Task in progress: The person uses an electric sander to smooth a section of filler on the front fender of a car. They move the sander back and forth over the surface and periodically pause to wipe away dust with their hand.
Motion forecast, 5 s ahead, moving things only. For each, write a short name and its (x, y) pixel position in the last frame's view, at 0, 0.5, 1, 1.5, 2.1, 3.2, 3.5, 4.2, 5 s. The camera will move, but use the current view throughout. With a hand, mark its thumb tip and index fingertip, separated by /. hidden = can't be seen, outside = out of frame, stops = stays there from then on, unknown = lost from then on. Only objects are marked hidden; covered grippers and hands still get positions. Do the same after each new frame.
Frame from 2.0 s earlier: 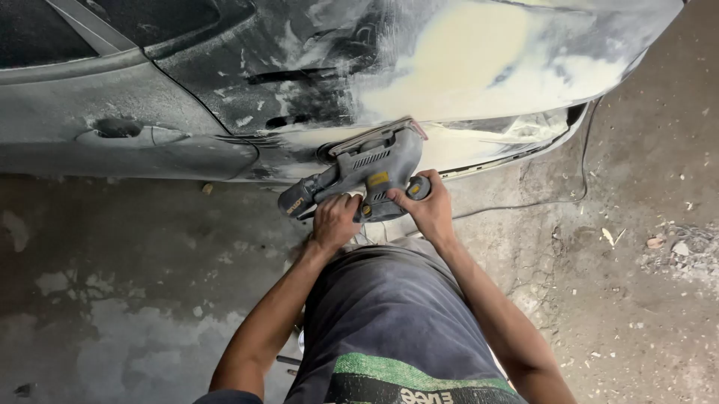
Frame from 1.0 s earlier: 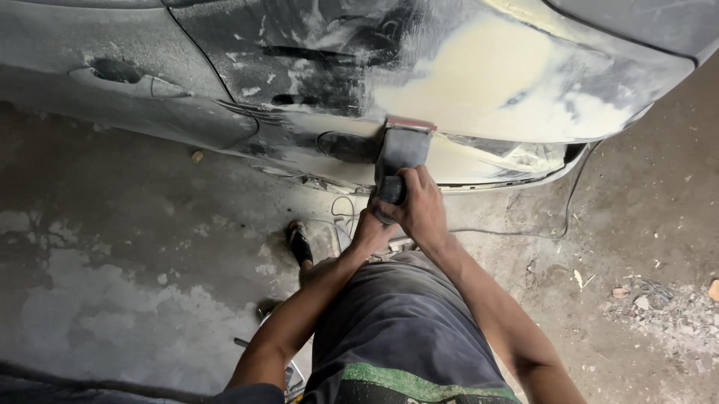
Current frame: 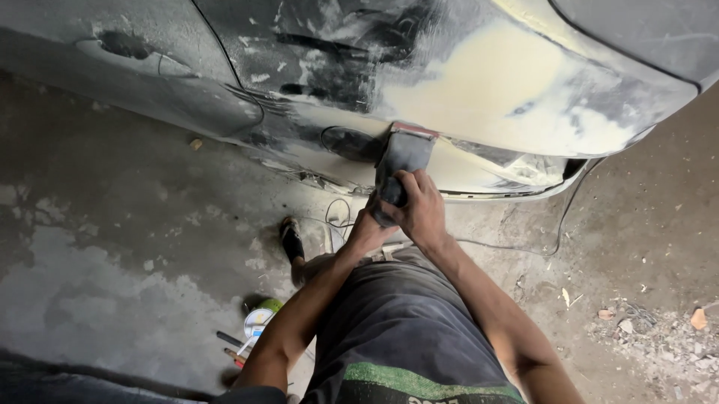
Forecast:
gray electric sander: (400, 168) (405, 171) (415, 173) (421, 173) (381, 177) (388, 168) (391, 167) (382, 160) (365, 160)
left hand: (400, 222)/(391, 200) (410, 225)/(397, 198) (420, 231)/(405, 213) (424, 231)/(408, 207) (367, 216)/(365, 205) (368, 201)/(379, 186) (368, 197)/(379, 186) (363, 190)/(376, 175) (351, 195)/(360, 177)
right hand: (383, 205)/(396, 175) (392, 206)/(403, 177) (402, 209)/(412, 179) (408, 213)/(419, 181) (403, 203)/(424, 185) (435, 185)/(442, 190) (437, 187)/(445, 194) (429, 179)/(436, 186) (413, 178)/(419, 185)

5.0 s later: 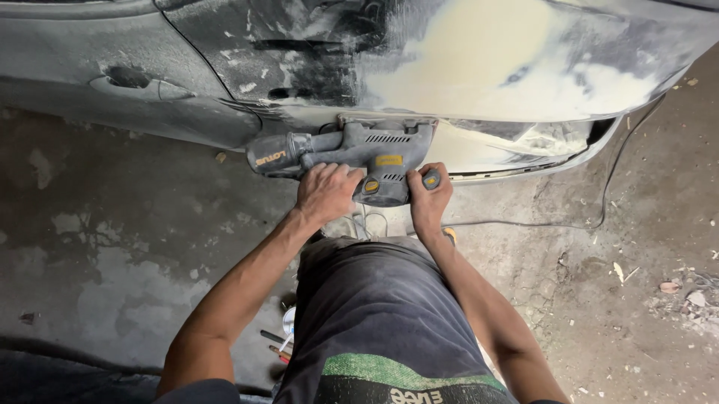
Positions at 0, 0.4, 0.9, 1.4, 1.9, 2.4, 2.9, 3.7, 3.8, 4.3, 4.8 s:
gray electric sander: (362, 158) (348, 158) (330, 157) (314, 154) (311, 160) (316, 161) (312, 155) (312, 158) (319, 163) (318, 164) (318, 158)
left hand: (352, 195)/(359, 176) (334, 192)/(344, 174) (316, 191)/(327, 173) (300, 188)/(310, 172) (297, 192)/(305, 177) (304, 194)/(314, 179) (300, 188)/(311, 173) (299, 189)/(308, 177) (303, 191)/(312, 179) stops
right hand: (412, 172)/(419, 178) (394, 170)/(403, 177) (376, 171)/(386, 178) (358, 169)/(367, 175) (349, 175)/(360, 182) (348, 174)/(362, 179) (349, 168)/(362, 176) (352, 171)/(365, 177) (358, 176)/(371, 182) (359, 176)/(368, 183) (365, 174)/(373, 179)

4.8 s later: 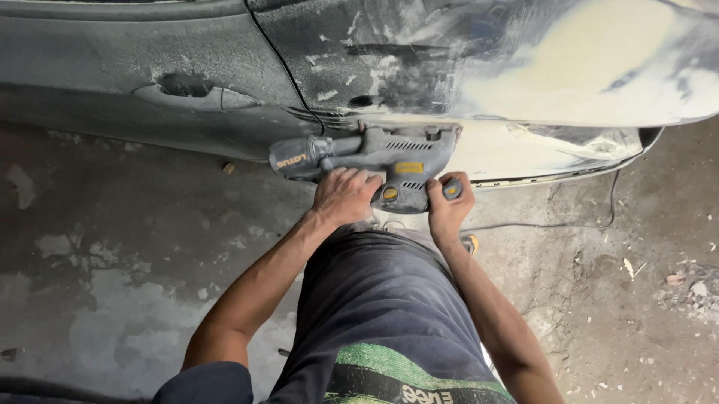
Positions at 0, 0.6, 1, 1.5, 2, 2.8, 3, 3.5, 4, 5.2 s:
gray electric sander: (383, 165) (387, 163) (399, 162) (413, 167) (423, 162) (410, 163) (404, 163) (395, 163) (404, 171) (468, 197)
left hand: (370, 195)/(376, 184) (370, 195)/(381, 181) (384, 194)/(390, 185) (399, 194)/(402, 186) (411, 192)/(414, 183) (397, 194)/(403, 183) (391, 196)/(397, 182) (378, 196)/(387, 178) (390, 195)/(406, 179) (444, 147)/(462, 119)
right hand: (432, 180)/(440, 186) (438, 178)/(445, 183) (452, 180)/(458, 184) (463, 183)/(467, 188) (476, 175)/(479, 180) (462, 176)/(466, 181) (454, 177)/(458, 183) (445, 176)/(449, 182) (453, 183)/(458, 189) (502, 207)/(508, 215)

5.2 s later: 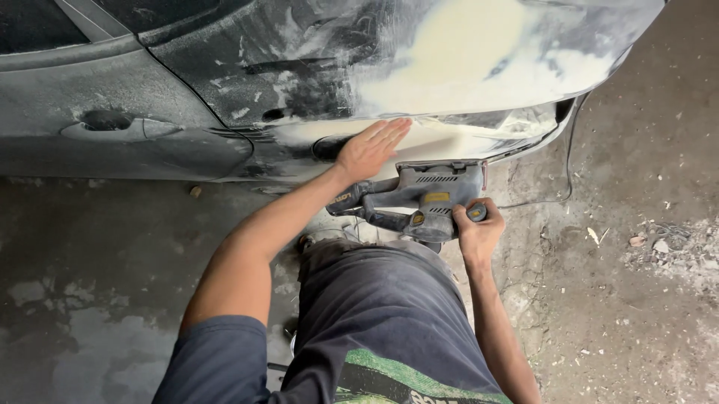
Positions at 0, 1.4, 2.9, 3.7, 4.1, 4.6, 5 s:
gray electric sander: (425, 200) (410, 200) (418, 202) (430, 196) (435, 193) (455, 191) (474, 192)
left hand: (397, 153)/(408, 124) (370, 165)/(379, 143) (390, 124)/(394, 87) (446, 123)/(469, 81) (385, 127)/(398, 88) (411, 130)/(424, 88) (366, 133)/(351, 96)
right hand: (458, 205)/(466, 211) (443, 205)/(452, 208) (448, 208)/(458, 212) (463, 207)/(472, 209) (469, 202)/(479, 205) (490, 198)/(499, 199) (510, 196)/(521, 195)

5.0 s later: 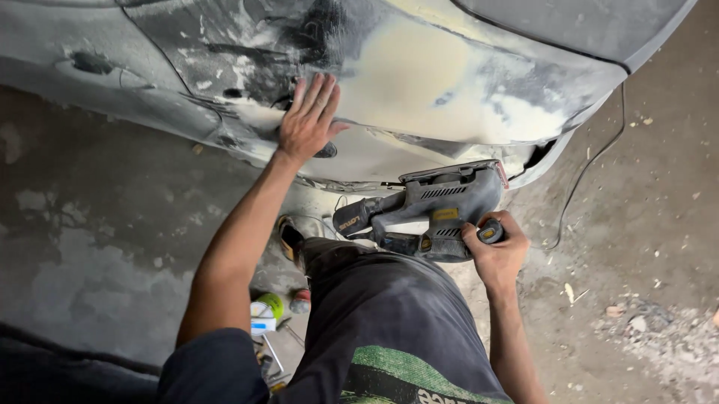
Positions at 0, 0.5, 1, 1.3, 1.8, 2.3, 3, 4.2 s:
gray electric sander: (434, 211) (444, 212) (446, 215) (446, 216) (446, 220) (445, 223) (452, 223) (461, 226)
left hand: (348, 126)/(336, 85) (369, 130)/(355, 86) (373, 126)/(327, 85) (364, 118)/(331, 86) (358, 120)/(344, 128) (361, 120)/(352, 125) (388, 124)/(383, 139) (479, 71)/(451, 21)
right hand: (468, 225)/(480, 227) (480, 224)/(492, 222) (482, 225)/(496, 225) (484, 225)/(497, 224) (485, 228)/(497, 227) (482, 232)/(493, 230) (488, 233)/(499, 232) (495, 238)/(508, 237)

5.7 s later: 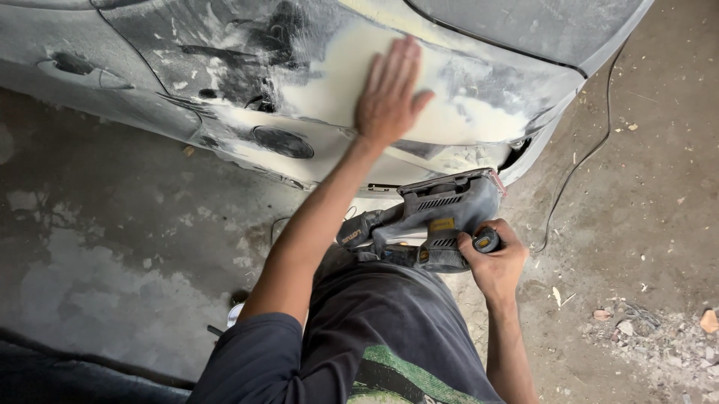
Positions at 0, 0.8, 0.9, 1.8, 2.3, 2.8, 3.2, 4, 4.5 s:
gray electric sander: (433, 221) (439, 209) (440, 207) (465, 189) (491, 162) (493, 163) (490, 167) (480, 171) (414, 166)
left hand: (432, 91)/(415, 45) (441, 119)/(417, 76) (439, 123)/(421, 78) (393, 76)/(341, 64) (383, 63)/(328, 57) (375, 65)/(323, 62) (443, 114)/(410, 81) (459, 171)/(445, 158) (442, 217)/(408, 173)
right hand: (464, 235)/(477, 234) (475, 224)/(488, 220) (478, 222)/(490, 217) (502, 190)/(514, 179) (529, 147)/(540, 138) (531, 144)/(543, 136) (526, 148)/(539, 140) (511, 155)/(526, 145) (469, 151)/(483, 144)

